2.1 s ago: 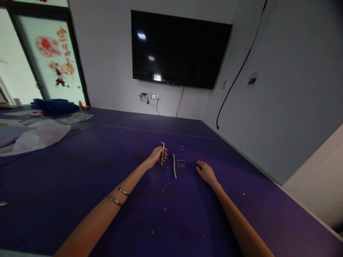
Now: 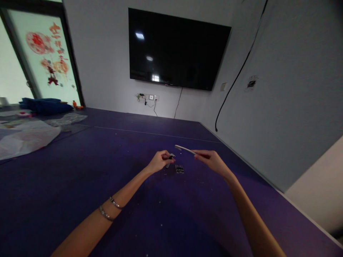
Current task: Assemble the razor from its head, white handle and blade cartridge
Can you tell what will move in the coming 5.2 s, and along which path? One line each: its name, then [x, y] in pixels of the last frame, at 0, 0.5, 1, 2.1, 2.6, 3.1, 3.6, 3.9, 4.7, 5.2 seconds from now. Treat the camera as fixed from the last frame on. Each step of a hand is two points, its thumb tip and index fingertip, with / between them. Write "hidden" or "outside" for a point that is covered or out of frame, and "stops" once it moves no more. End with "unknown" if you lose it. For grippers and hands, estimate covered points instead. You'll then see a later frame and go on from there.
long white handle: [190, 151] [188, 155] [186, 156] [187, 158] [189, 157] [190, 159] [190, 158] [191, 159] [189, 157] [188, 158]

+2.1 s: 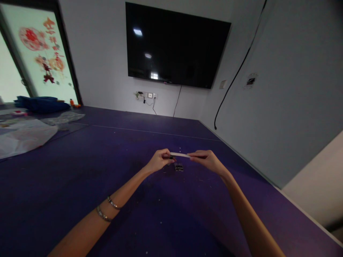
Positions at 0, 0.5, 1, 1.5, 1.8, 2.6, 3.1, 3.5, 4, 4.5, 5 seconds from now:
black and silver razor: [170, 159] [170, 159] [170, 160] [170, 159] [170, 159] [170, 160] [171, 160] [171, 161] [170, 163] [168, 154] [168, 152]
long white handle: [186, 156] [188, 155] [189, 157] [189, 156] [190, 157] [188, 155] [187, 156] [184, 157] [192, 148] [194, 144] [186, 161]
left hand: [175, 162]/[171, 159] [175, 162]/[170, 160] [175, 162]/[171, 159] [175, 162]/[170, 159] [175, 162]/[171, 159] [175, 163]/[171, 160] [175, 164]/[170, 161] [176, 164]/[172, 161] [176, 163]/[170, 160] [174, 155]/[171, 156] [169, 152]/[172, 154]
right hand: [191, 158]/[187, 155] [193, 158]/[188, 154] [193, 160]/[189, 156] [193, 159]/[190, 155] [193, 160]/[189, 156] [192, 158]/[189, 155] [192, 159]/[188, 156] [191, 159]/[186, 156] [195, 151]/[191, 146] [195, 146]/[191, 140] [187, 163]/[184, 157]

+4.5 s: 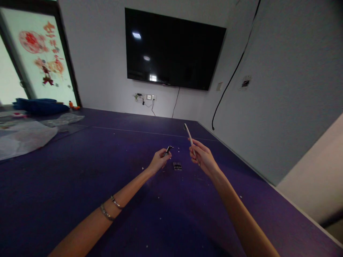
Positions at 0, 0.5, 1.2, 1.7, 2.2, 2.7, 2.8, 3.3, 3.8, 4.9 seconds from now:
long white handle: [191, 142] [184, 159] [179, 163] [177, 166] [176, 167] [176, 164] [174, 165] stops
right hand: [192, 145]/[188, 139] [185, 161]/[183, 156] [180, 168]/[179, 159] [177, 168]/[178, 160] [175, 168]/[177, 160] [174, 167]/[176, 159] [174, 167]/[175, 159] [171, 169]/[173, 161] stops

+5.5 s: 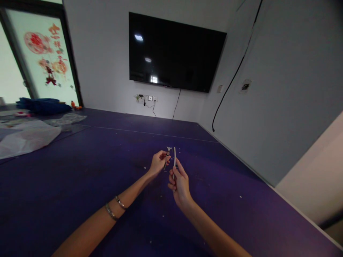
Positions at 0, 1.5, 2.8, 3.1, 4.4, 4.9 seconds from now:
long white handle: [175, 164] [186, 144] [185, 157] stops
left hand: [171, 157]/[169, 156] [169, 154]/[171, 153] [172, 157]/[171, 161] stops
right hand: [173, 168]/[175, 160] [189, 146]/[181, 147] [187, 154]/[190, 164] [186, 155]/[189, 165] stops

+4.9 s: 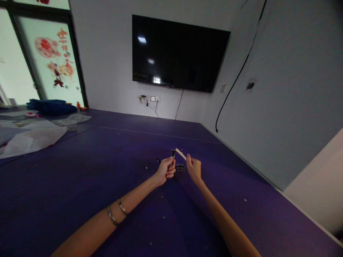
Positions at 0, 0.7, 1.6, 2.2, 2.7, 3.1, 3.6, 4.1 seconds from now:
long white handle: [185, 158] [185, 151] [184, 151] [182, 159] [182, 160] [184, 158] stops
left hand: [174, 156]/[175, 163] [172, 156]/[173, 159] [168, 156]/[171, 155] [168, 157]/[171, 156] [170, 157]/[173, 157] [170, 158]/[173, 158] stops
right hand: [188, 156]/[189, 167] [188, 150]/[184, 157] [188, 155]/[184, 149] [186, 162]/[180, 157] [187, 162]/[181, 157] stops

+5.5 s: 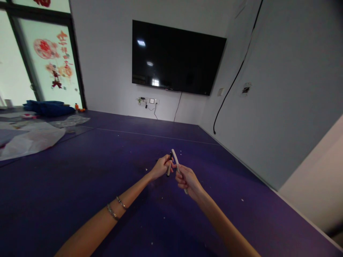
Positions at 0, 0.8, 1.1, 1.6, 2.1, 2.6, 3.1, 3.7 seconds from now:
black and silver razor: [169, 166] [170, 168] [170, 166] [170, 167] [169, 164] [165, 170] [166, 173] [165, 174]
long white handle: [178, 168] [175, 173] [178, 171] [177, 175] [176, 174] [178, 156] [178, 158] [177, 161]
left hand: [172, 161]/[173, 161] [172, 163]/[171, 165] [172, 162]/[173, 162] [173, 163]/[173, 163] [171, 159]/[171, 159] [168, 167]/[168, 167] [170, 171]/[169, 171] [168, 172]/[168, 171]
right hand: [177, 166]/[175, 169] [174, 168]/[172, 172] [177, 167]/[175, 171] [177, 169]/[174, 173] [175, 169]/[174, 172] [179, 157]/[178, 160] unknown

